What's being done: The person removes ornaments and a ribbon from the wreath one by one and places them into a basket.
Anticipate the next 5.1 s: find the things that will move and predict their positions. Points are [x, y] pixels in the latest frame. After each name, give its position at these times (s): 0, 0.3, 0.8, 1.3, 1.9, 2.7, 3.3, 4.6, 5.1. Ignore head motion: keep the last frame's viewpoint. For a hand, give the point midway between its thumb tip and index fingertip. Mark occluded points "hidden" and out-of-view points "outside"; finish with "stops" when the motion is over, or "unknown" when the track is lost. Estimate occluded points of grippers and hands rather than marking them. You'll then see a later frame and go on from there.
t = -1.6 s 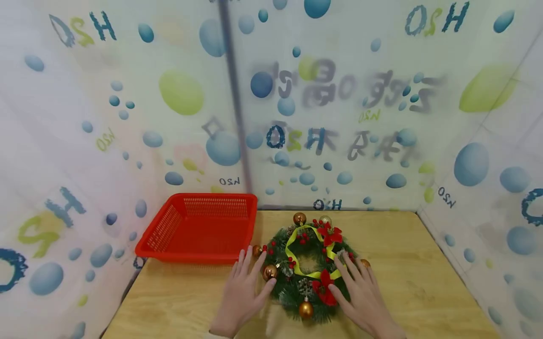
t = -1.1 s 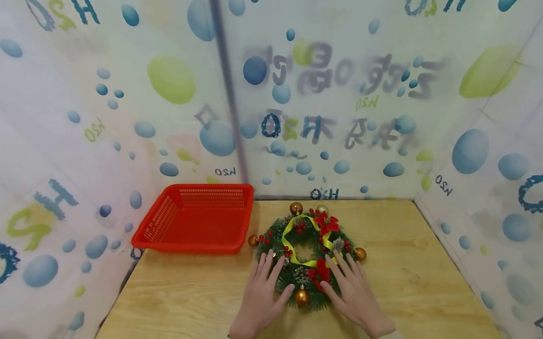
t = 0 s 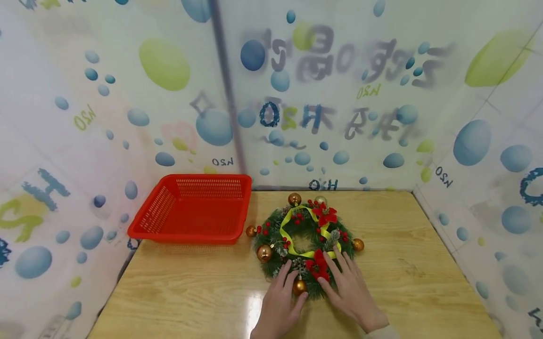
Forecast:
shiny gold ball ornament: [265, 253] [265, 253] [265, 253] [265, 253] [266, 251] [264, 251] [269, 243] [247, 216] [235, 203]
left hand: [298, 282] [296, 283] [295, 285] [291, 277] [269, 249] [262, 248] [266, 241] [246, 216] [232, 203]

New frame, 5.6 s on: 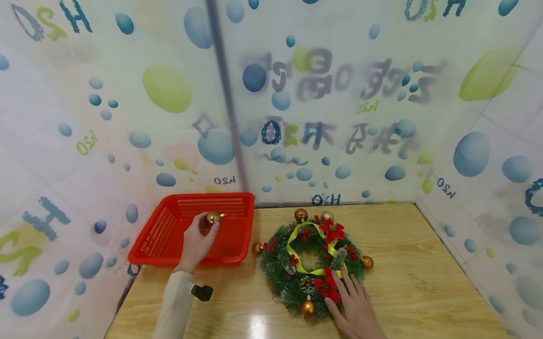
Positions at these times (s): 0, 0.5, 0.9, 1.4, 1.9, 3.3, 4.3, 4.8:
shiny gold ball ornament: [212, 218] [201, 219] [197, 222] [230, 252] stops
left hand: [210, 219] [197, 218] [192, 220] [192, 221] [208, 215] [271, 250] [275, 277] [279, 282]

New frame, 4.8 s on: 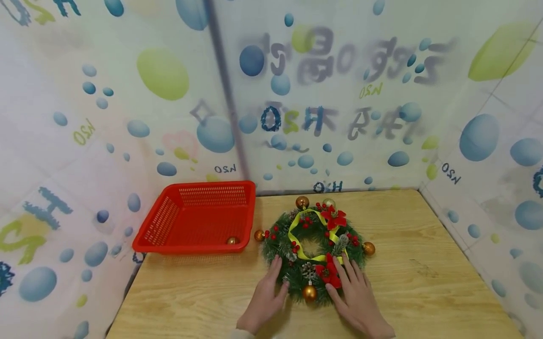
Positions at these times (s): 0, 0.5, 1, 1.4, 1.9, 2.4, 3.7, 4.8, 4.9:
matte orange-gold ball ornament: [260, 235] [260, 235] [260, 235] [260, 235] [260, 235] [260, 235] [264, 255] stops
left hand: [281, 270] [288, 277] [295, 282] [301, 288] [311, 294] [298, 281] [260, 259] stops
right hand: [325, 269] [333, 260] [335, 252] unknown

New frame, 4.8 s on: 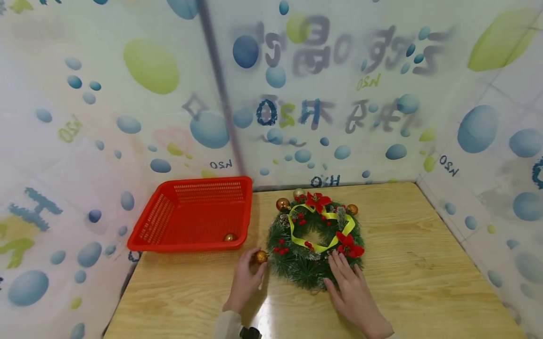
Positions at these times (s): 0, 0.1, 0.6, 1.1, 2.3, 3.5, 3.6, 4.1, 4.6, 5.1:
matte orange-gold ball ornament: [261, 256] [261, 257] [263, 256] [262, 249] [227, 227] [199, 215] [199, 214] [234, 206] stops
left hand: [259, 257] [259, 257] [262, 256] [262, 248] [229, 223] [199, 213] [199, 211] [196, 208] [219, 214] [248, 224]

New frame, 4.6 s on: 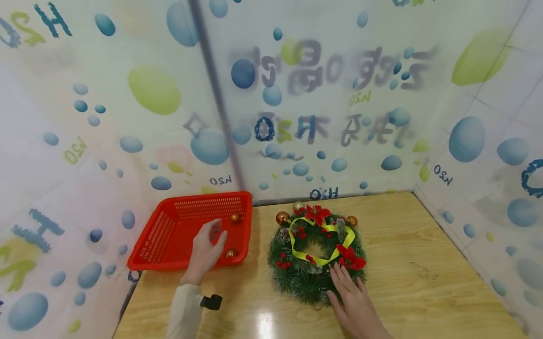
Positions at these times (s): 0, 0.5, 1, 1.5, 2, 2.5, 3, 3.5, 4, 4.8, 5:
left hand: [220, 228] [249, 238] [265, 250] [270, 261] [276, 274] [281, 283] [286, 295] [305, 305] [321, 310] stops
right hand: [323, 280] [324, 280] [324, 280] [323, 280] [324, 279] [324, 279] [326, 274] [333, 262] [339, 254] [342, 249] [344, 249]

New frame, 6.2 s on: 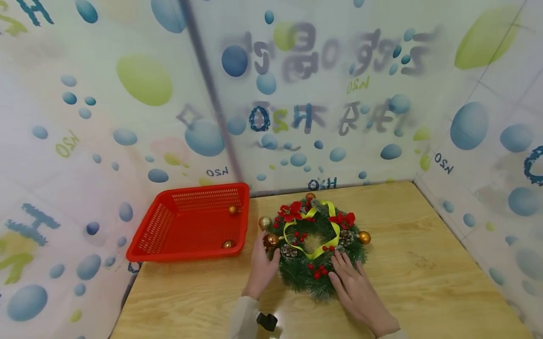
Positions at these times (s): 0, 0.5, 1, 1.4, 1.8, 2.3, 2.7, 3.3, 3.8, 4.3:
shiny gold ball ornament: [271, 241] [273, 239] [279, 234] [287, 231] [280, 228] [265, 218] [245, 216] [210, 217] [196, 222] [230, 222]
left hand: [268, 239] [270, 238] [277, 234] [284, 229] [277, 226] [264, 217] [242, 215] [208, 216] [190, 219] [200, 218]

